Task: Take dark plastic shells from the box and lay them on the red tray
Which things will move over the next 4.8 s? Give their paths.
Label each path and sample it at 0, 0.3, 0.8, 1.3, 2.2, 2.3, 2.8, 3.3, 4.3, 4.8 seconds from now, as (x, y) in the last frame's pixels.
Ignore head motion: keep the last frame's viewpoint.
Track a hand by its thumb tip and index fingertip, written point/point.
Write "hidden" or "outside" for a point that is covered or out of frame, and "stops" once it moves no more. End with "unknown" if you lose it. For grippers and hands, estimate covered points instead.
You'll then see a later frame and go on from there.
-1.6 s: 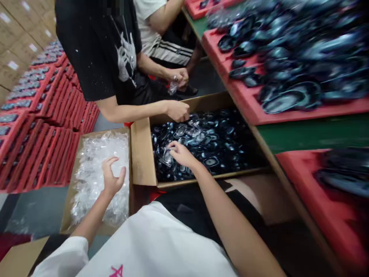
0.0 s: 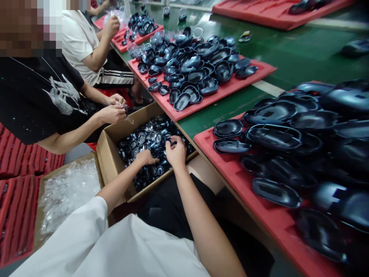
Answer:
dark plastic shell: hidden hidden (152, 150) (153, 149) (169, 139) (169, 141) hidden hidden hidden hidden
dark plastic shell: hidden hidden hidden hidden hidden hidden hidden hidden (155, 147) (163, 139)
clear plastic wrappers: (146, 155) (146, 154) (148, 152) (149, 150) (146, 151) (145, 154) (149, 151) (149, 150) (150, 147) (146, 143)
left hand: (158, 162)/(150, 159) (153, 164)/(152, 163) (152, 156)/(153, 158) (152, 149)/(149, 146) (149, 146)/(143, 149) (148, 149)/(145, 150) (148, 149)/(148, 153) (144, 160)/(147, 158) (154, 147)/(151, 144) (149, 141)/(145, 145)
right hand: (168, 142)/(169, 138) (170, 143)/(168, 143) (156, 148)/(156, 151) (159, 148)/(161, 151) (168, 140)/(168, 139) (167, 142)/(170, 137) (167, 142)/(167, 141) (167, 143)/(166, 145) (160, 144)/(159, 150) (165, 141)/(163, 139)

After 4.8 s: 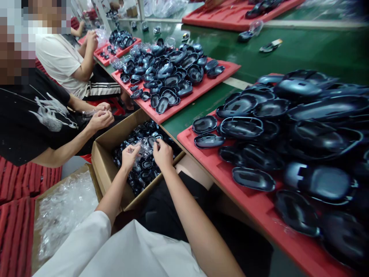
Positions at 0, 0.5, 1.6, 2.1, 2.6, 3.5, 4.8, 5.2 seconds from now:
dark plastic shell: (153, 142) (160, 146) hidden hidden hidden hidden hidden hidden
dark plastic shell: hidden hidden hidden (144, 151) (146, 150) (155, 143) hidden hidden
clear plastic wrappers: (137, 148) hidden hidden hidden (140, 153) (147, 149) (140, 152) (140, 154)
left hand: (140, 146)/(136, 150) (134, 166)/(132, 161) (134, 171)/(134, 165) (142, 150)/(140, 148) (142, 150)/(142, 148) (145, 151)/(150, 150) (147, 153)/(145, 160) (143, 152)/(143, 148)
right hand: (154, 144)/(153, 142) (156, 144)/(157, 141) (151, 154)/(148, 156) (145, 154)/(148, 160) (149, 147)/(153, 155) (155, 143)/(155, 150) (147, 146)/(149, 153) (146, 147)/(151, 155)

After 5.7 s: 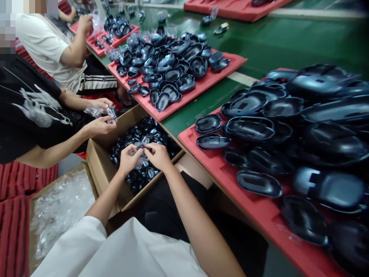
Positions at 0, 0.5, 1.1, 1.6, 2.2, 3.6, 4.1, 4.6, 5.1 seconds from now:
dark plastic shell: (143, 149) (157, 141) hidden hidden hidden hidden hidden hidden hidden
dark plastic shell: hidden hidden (145, 145) (157, 144) hidden hidden hidden hidden hidden
dark plastic shell: hidden hidden hidden hidden (141, 148) (161, 146) hidden hidden hidden
dark plastic shell: hidden hidden hidden hidden hidden hidden (142, 155) (143, 152) (155, 142)
left hand: (143, 149)/(138, 154) (137, 146)/(131, 147) (143, 142)/(143, 140) (136, 158)/(139, 157) (143, 148)/(139, 145) unknown
right hand: (144, 149)/(145, 152) (158, 141)/(157, 141) (141, 150)/(137, 150) (152, 141)/(150, 144) (145, 149)/(148, 156) (157, 145)/(155, 145) (147, 150)/(148, 156) (149, 148)/(152, 154) (154, 142)/(151, 145)

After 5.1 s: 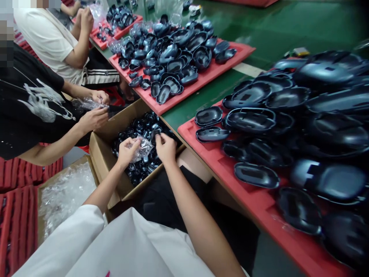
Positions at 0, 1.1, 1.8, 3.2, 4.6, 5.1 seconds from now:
dark plastic shell: (156, 136) (165, 139) hidden hidden hidden hidden
dark plastic shell: hidden hidden (142, 148) (160, 141) hidden hidden
clear plastic wrappers: (141, 148) hidden (133, 153) (72, 173) hidden hidden
right hand: (155, 136)/(152, 139) (160, 137)/(159, 133) (147, 146)/(151, 149) (154, 142)/(154, 139) (148, 154)/(150, 154) (145, 157)/(148, 156)

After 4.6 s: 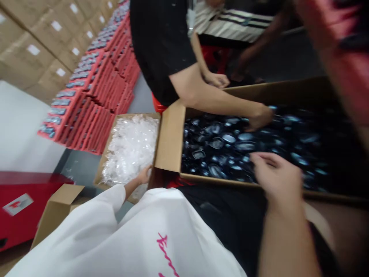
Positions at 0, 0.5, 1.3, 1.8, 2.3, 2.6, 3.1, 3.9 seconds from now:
left hand: (157, 175)/(158, 168) (149, 167)/(151, 163) (260, 171)/(244, 149) (260, 174)/(262, 161) (232, 142)/(217, 134) (244, 152)/(235, 145) (236, 154)/(232, 147) (222, 168)/(217, 164)
right hand: (258, 158)/(257, 159) (258, 159)/(258, 160) (323, 154)/(309, 157) unknown

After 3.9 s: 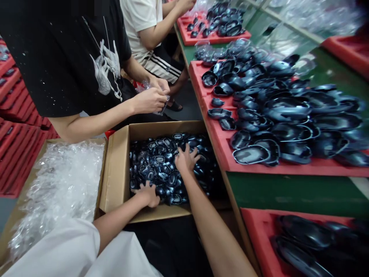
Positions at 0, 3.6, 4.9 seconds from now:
left hand: (157, 190)/(154, 185) (145, 142)/(133, 136) unknown
right hand: (176, 155)/(175, 149) (158, 139)/(156, 143) (183, 172)/(179, 172)

